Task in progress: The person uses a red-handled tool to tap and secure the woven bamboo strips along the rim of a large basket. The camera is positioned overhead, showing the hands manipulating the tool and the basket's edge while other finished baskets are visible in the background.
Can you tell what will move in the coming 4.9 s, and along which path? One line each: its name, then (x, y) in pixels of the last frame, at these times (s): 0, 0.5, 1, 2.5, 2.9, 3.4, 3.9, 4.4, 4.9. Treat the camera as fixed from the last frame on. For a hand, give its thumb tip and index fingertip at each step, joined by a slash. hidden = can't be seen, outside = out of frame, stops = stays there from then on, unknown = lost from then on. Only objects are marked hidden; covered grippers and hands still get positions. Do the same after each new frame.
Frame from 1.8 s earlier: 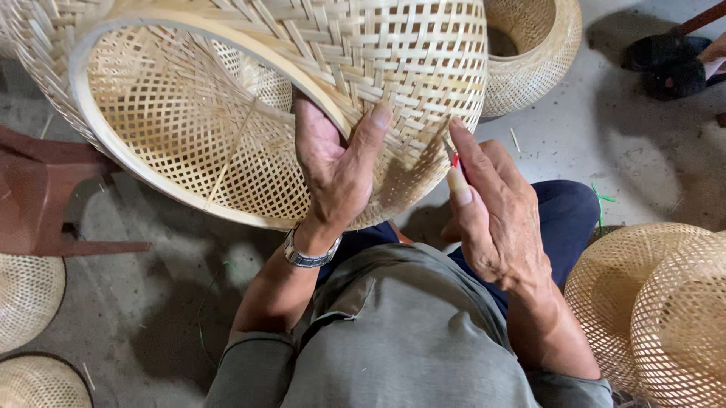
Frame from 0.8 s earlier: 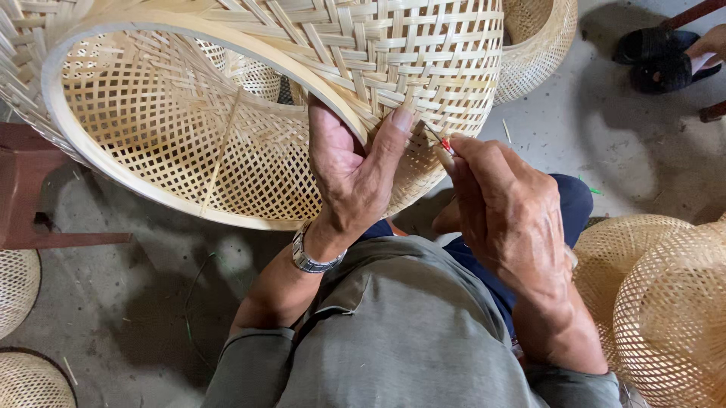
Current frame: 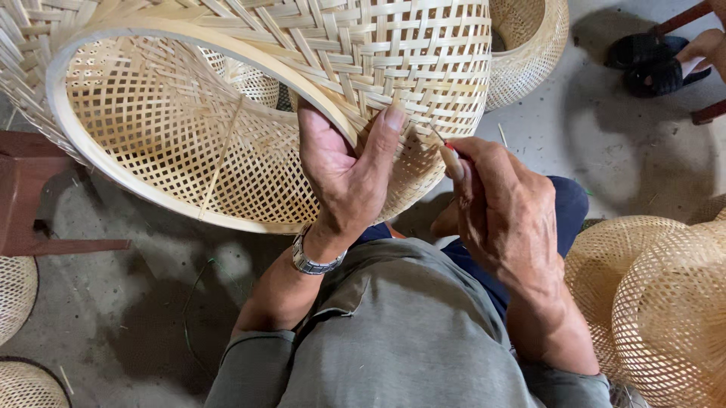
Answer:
large woven bamboo basket: (254, 91) (254, 91) (253, 89) (243, 94) (240, 97) (241, 96) stops
knife with red-wrapped blade: (450, 147) (468, 170) (460, 169) (439, 143) (437, 145) (437, 137) (476, 187) (468, 160) (478, 158)
left hand: (395, 117)/(353, 80) (398, 120)/(358, 85) (395, 120)/(360, 86) (392, 108)/(362, 80) (393, 106)/(361, 77) (388, 103)/(355, 71) (386, 109)/(352, 72) (387, 109)/(358, 75) (374, 100)/(352, 75)
right hand: (447, 163)/(451, 145) (428, 154)/(437, 125) (429, 151)/(433, 131) (432, 154)/(444, 146) (433, 154)/(443, 149) (431, 147)/(447, 142) (425, 166)/(443, 125) (413, 157)/(423, 124) (449, 153)/(457, 118)

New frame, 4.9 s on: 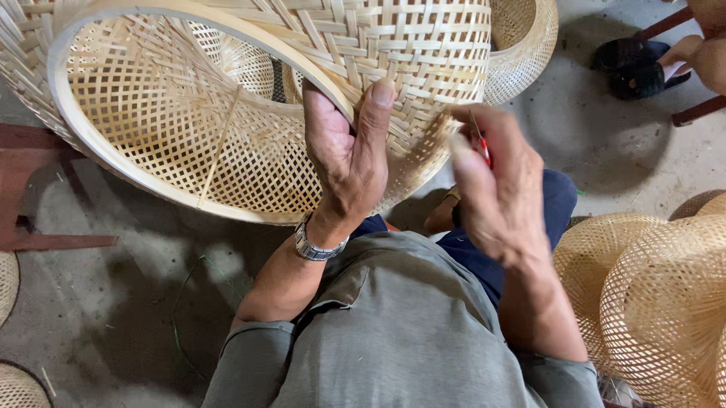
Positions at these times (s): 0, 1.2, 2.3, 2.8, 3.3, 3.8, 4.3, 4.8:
large woven bamboo basket: (252, 84) (256, 84) (256, 82) (259, 81) (268, 77) (265, 75) (274, 73) (276, 76)
knife with red-wrapped blade: (483, 152) (446, 129) (478, 144) (498, 170) (468, 153) (458, 139) (501, 172) (488, 166)
left hand: (382, 94)/(360, 69) (399, 101)/(373, 73) (402, 108)/(373, 76) (393, 105)/(365, 69) (382, 113)/(345, 65) (360, 107)/(343, 81) (383, 111)/(357, 81) (391, 113)/(349, 80)
right hand: (454, 147)/(462, 114) (441, 144)/(458, 140) (431, 145)/(440, 112) (459, 158)/(470, 113) (459, 163)/(482, 105) (439, 152)/(496, 88) (437, 167)/(473, 112) (423, 164)/(453, 123)

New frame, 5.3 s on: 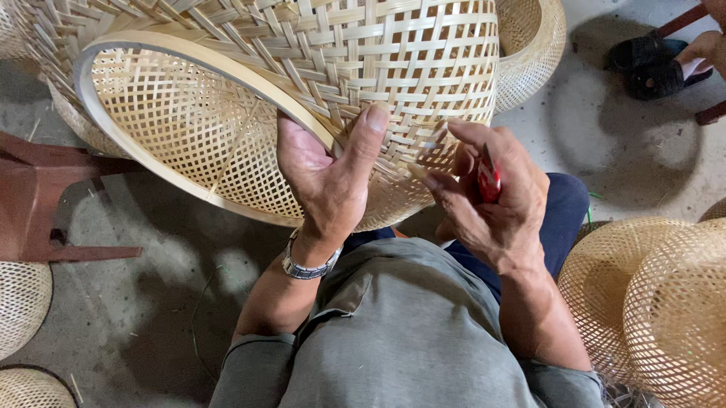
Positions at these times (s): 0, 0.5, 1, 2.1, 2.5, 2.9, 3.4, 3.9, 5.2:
large woven bamboo basket: (265, 88) (269, 87) (266, 89) (276, 88) (291, 78) (296, 81) (303, 83) (303, 84) (299, 91)
knife with red-wrapped blade: (489, 181) (473, 188) (454, 181) (525, 136) (518, 136) (505, 183) (490, 181) (470, 195) (529, 158)
left hand: (377, 115)/(341, 85) (371, 109)/(337, 81) (371, 111)/(338, 78) (391, 123)/(347, 70) (339, 90)/(332, 115) (384, 97)/(359, 78) (387, 103)/(360, 105) (401, 106)/(374, 56) (414, 129)/(392, 79)
right hand: (426, 172)/(453, 122) (415, 171)/(456, 110) (422, 156)/(432, 121) (452, 154)/(523, 62) (452, 168)/(521, 60) (445, 158)/(476, 119) (441, 155)/(446, 136) (425, 170)/(445, 125) (467, 188)/(557, 64)

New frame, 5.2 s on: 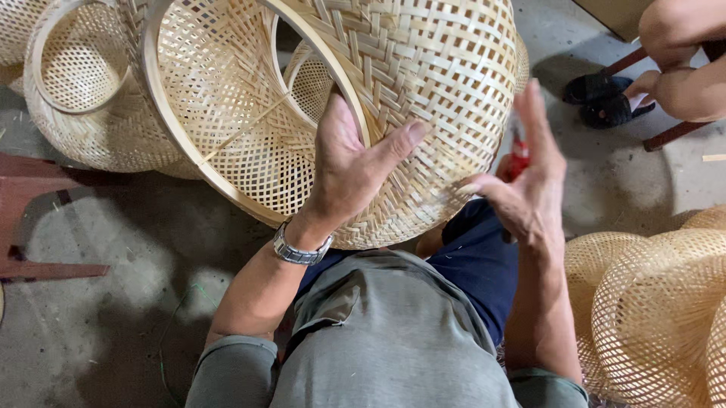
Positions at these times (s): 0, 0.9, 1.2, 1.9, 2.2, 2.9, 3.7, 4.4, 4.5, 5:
large woven bamboo basket: (318, 93) (321, 73) (304, 82) (302, 93) (307, 93) (292, 95) stops
knife with red-wrapped blade: (517, 161) (484, 234) (465, 224) (437, 191) (441, 196) (464, 165) (451, 151) (487, 177) (485, 171) (477, 171)
left hand: (422, 130)/(402, 86) (417, 82)/(382, 21) (396, 73)/(349, 13) (385, 90)/(328, 26) (403, 104)/(344, 36) (414, 111)/(362, 58) (421, 117)/(384, 80) (423, 125)/(371, 71) (423, 126)/(372, 75) (413, 123)/(372, 78)
right hand: (464, 188)/(538, 82) (496, 158)/(506, 125) (459, 186)/(444, 193) (401, 197)/(437, 133) (404, 204)/(440, 137) (459, 174)/(474, 144) (447, 162)/(466, 161) (439, 172)/(451, 136) (442, 169)/(447, 132) (431, 165)/(439, 135)

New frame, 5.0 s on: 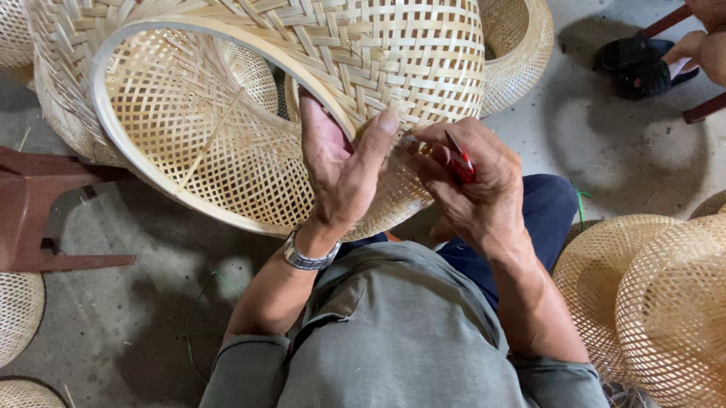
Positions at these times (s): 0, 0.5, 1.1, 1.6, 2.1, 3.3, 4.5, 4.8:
large woven bamboo basket: (259, 93) (253, 90) (251, 90) (253, 91) (248, 91) (248, 89) (248, 79) (250, 78)
knife with red-wrapped blade: (463, 165) (441, 158) (432, 148) (431, 148) (469, 175) (432, 150) (443, 168) (438, 157)
left hand: (390, 118)/(345, 71) (385, 112)/(339, 66) (391, 120)/(353, 79) (394, 122)/(355, 81) (385, 124)/(340, 76) (390, 117)/(348, 78) (378, 120)/(338, 81) (386, 122)/(343, 88)
right hand: (416, 161)/(420, 129) (439, 171)/(450, 147) (430, 162)/(453, 165) (432, 165)/(450, 170) (428, 173)/(446, 132) (430, 167)/(440, 131) (425, 176)/(451, 120) (428, 173)/(447, 149)

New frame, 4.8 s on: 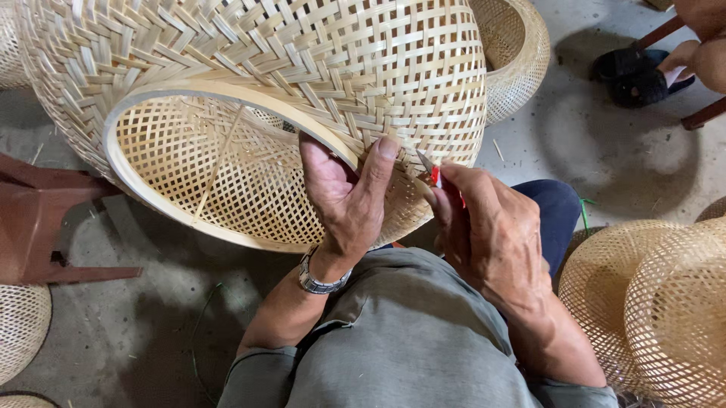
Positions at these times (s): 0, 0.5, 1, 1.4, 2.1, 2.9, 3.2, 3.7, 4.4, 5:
left hand: (387, 145)/(344, 113) (390, 148)/(354, 118) (400, 160)/(347, 112) (398, 159)/(345, 113) (402, 169)/(359, 126) (403, 163)/(363, 132) (401, 165)/(361, 134) (403, 167)/(370, 132) (393, 166)/(357, 137) (383, 160)/(360, 133)
right hand: (428, 193)/(446, 170) (424, 193)/(443, 161) (418, 199)/(440, 158) (434, 206)/(440, 179) (437, 206)/(452, 190) (436, 204)/(453, 194) (435, 201)/(452, 198) (451, 194)/(463, 184) (435, 197)/(451, 188) (437, 191)/(456, 173)

